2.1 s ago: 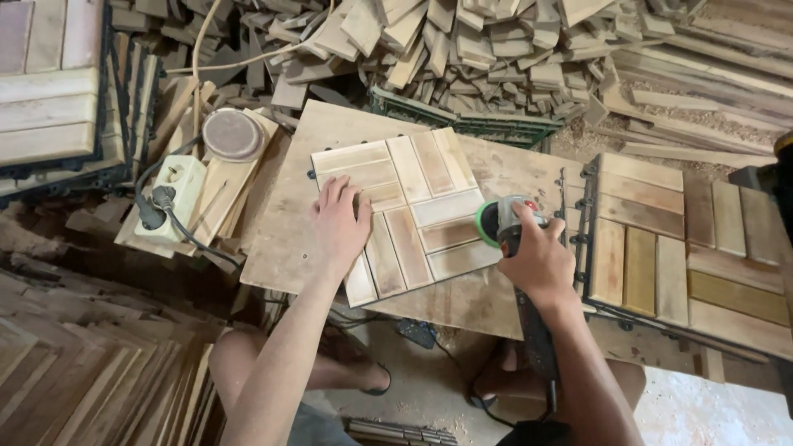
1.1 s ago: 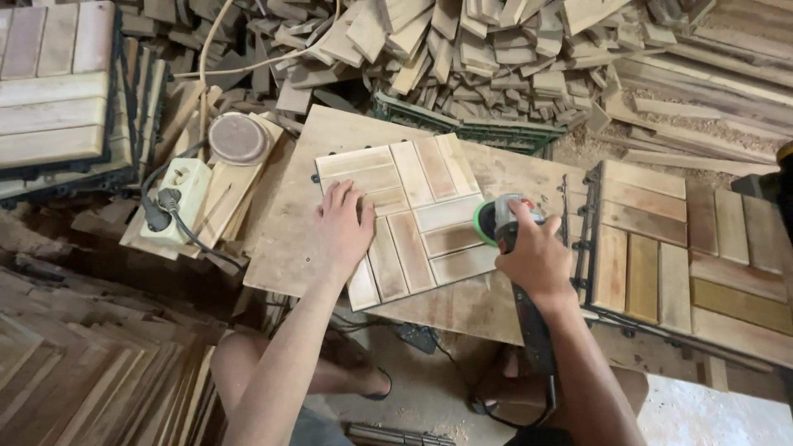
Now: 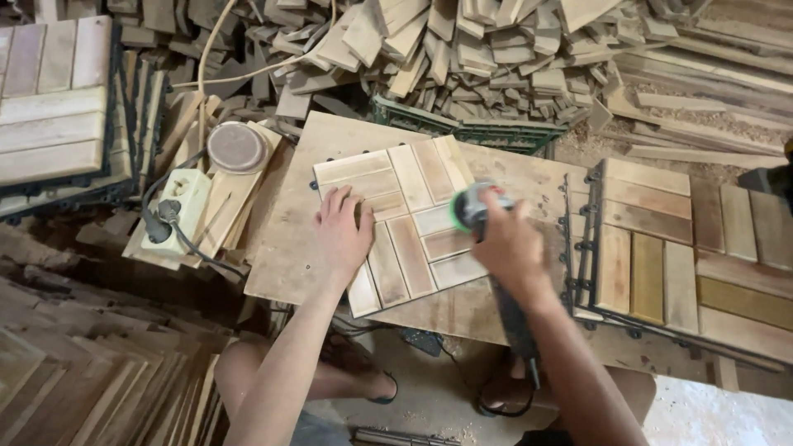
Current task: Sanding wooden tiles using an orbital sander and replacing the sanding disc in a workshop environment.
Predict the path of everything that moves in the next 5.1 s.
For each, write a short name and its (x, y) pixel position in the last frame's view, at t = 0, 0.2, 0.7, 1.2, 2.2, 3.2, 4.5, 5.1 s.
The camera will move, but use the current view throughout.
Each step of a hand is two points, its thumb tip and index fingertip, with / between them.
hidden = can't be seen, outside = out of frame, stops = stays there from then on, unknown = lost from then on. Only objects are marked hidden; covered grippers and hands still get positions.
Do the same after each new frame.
dark corded sander with green pad: (499, 266) (459, 275) (514, 264) (525, 318) (566, 302) (506, 324) (508, 287) (518, 260)
left hand: (370, 208)/(363, 202) (372, 209)/(365, 202) (371, 210)/(364, 204) (370, 210)/(364, 203) (384, 246)/(359, 222) (370, 177)/(368, 162) (359, 196)/(348, 174) (358, 195)/(347, 174)
right hand: (479, 240)/(483, 200) (435, 249)/(432, 206) (491, 232)/(498, 188) (499, 289)/(505, 239) (544, 276)/(552, 226) (475, 315)/(472, 266) (487, 270)/(486, 218) (497, 233)/(503, 194)

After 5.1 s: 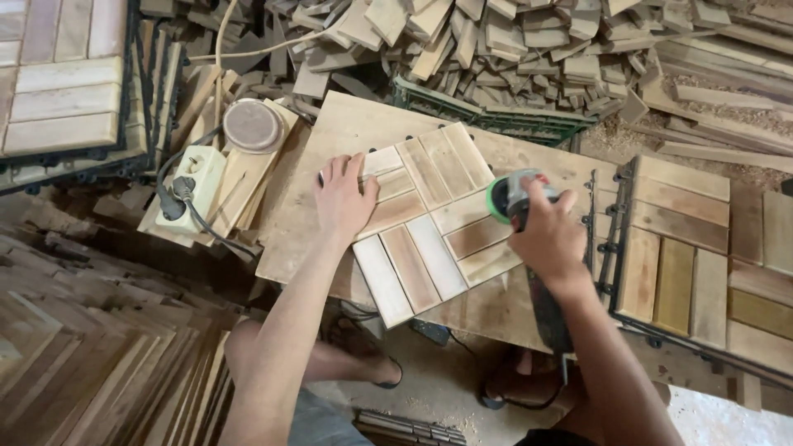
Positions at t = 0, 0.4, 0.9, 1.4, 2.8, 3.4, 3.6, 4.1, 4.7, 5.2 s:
dark corded sander with green pad: (535, 258) (500, 266) (478, 258) (501, 243) (510, 331) (559, 321) (549, 315) (479, 323) (443, 309) (547, 258)
right hand: (515, 228)/(525, 188) (475, 242)/(476, 196) (449, 238)/(447, 190) (481, 219)/(481, 177) (481, 322)/(484, 269) (535, 309)/(540, 248) (528, 289)/(538, 241) (447, 330)/(433, 263) (427, 304)/(404, 255) (526, 243)/(539, 185)

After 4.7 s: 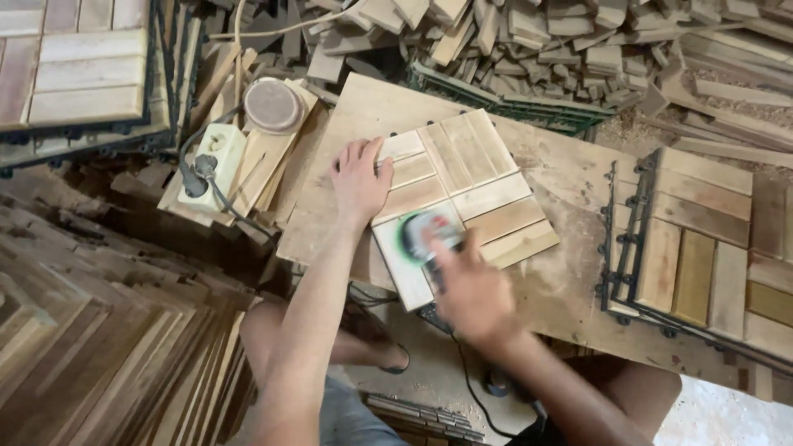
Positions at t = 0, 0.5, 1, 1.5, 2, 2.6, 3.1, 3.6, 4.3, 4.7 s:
dark corded sander with green pad: (465, 295) (568, 247) (459, 282) (501, 245) (506, 226) (421, 239) (513, 187) (404, 204) (455, 185) (446, 186)
left hand: (391, 163)/(382, 144) (389, 164)/(379, 143) (380, 161)/(379, 144) (372, 162)/(372, 141) (348, 169)/(346, 148) (323, 164)/(330, 150) (409, 253)/(381, 220) (469, 295)/(461, 254) (477, 288)/(464, 246) (474, 290)/(465, 253)
right hand: (448, 289)/(427, 240) (547, 232)/(563, 174) (439, 270)/(411, 219) (481, 228)/(482, 175) (492, 210)/(487, 153) (397, 224)/(379, 174) (482, 169)/(499, 120) (373, 187)/(364, 143) (432, 162)/(432, 116) (421, 161)/(415, 119)

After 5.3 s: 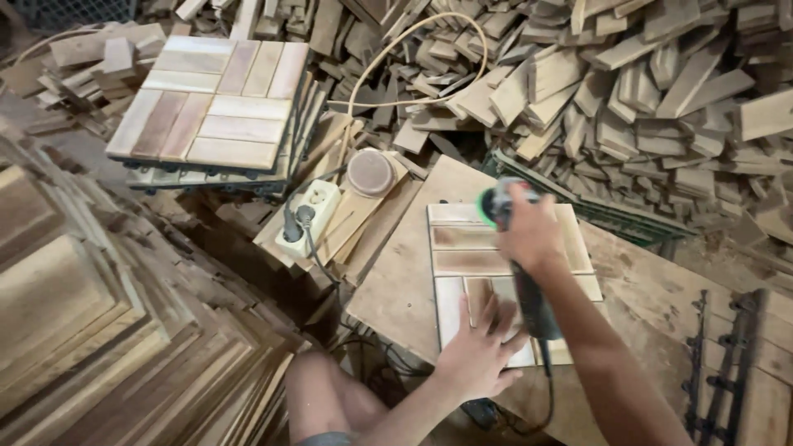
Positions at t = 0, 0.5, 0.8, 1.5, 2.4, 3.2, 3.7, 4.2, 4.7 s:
dark corded sander with green pad: (522, 254) (504, 250) (565, 255) (476, 252) (672, 328) (648, 361) (634, 376) (655, 377) (653, 379)
left hand: (522, 377)/(529, 328) (523, 377)/(530, 328) (525, 376)/(529, 322) (517, 376)/(511, 340) (527, 382)/(532, 330) (525, 381)/(531, 329) (521, 373)/(520, 318) (481, 359)/(483, 304) (466, 326)/(462, 282)
right hand: (504, 233)/(510, 195) (490, 236)/(480, 189) (549, 233)/(555, 192) (457, 230)/(455, 192) (695, 286)/(707, 268) (725, 399)/(654, 358) outside outside (457, 339)/(486, 306)

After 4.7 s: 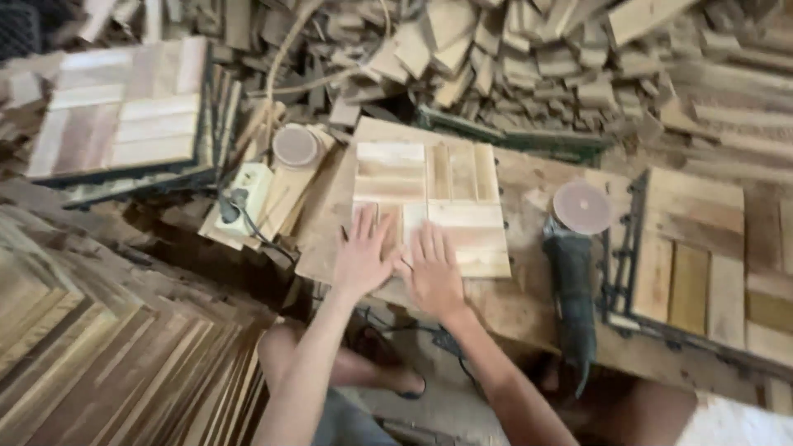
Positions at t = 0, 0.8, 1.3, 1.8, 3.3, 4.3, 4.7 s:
square slatted wooden deck tile: (428, 204) (425, 203) (426, 204) (425, 200) (430, 206) (430, 226) (436, 252)
left hand: (402, 255)/(392, 219) (402, 245)/(388, 213) (436, 249)/(435, 235) (424, 220)/(418, 196) (377, 142)/(371, 136) (394, 207)/(374, 181) (443, 258)/(440, 229)
right hand: (394, 267)/(418, 235) (406, 260)/(420, 225) (463, 237)/(490, 209) (451, 235)/(467, 205) (462, 125)/(482, 119) (437, 209)/(459, 181) (444, 231)/(465, 206)

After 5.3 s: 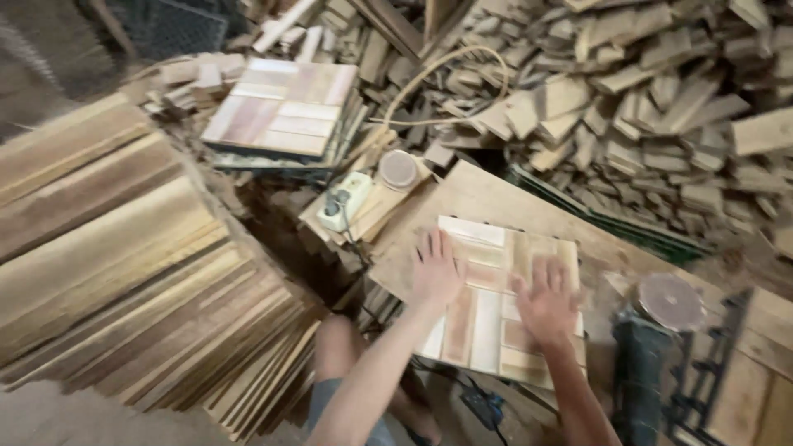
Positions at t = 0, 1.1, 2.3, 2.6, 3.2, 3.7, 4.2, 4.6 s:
square slatted wooden deck tile: (502, 294) (495, 313) (483, 304) (490, 294) (484, 275) (476, 270) stops
left hand: (463, 259)/(444, 233) (415, 334)/(409, 314) (476, 324)/(465, 286) (516, 413)/(507, 340) (420, 340)/(438, 280) (411, 329)/(408, 272) (404, 303)/(401, 244) (403, 302)/(373, 264)
right hand: (517, 282)/(539, 259) (489, 412)/(540, 352) (505, 373)/(518, 358) (498, 310)/(501, 280) (496, 337)/(511, 304) (538, 293)/(557, 282) (518, 342)/(538, 326) (509, 353)/(536, 332)

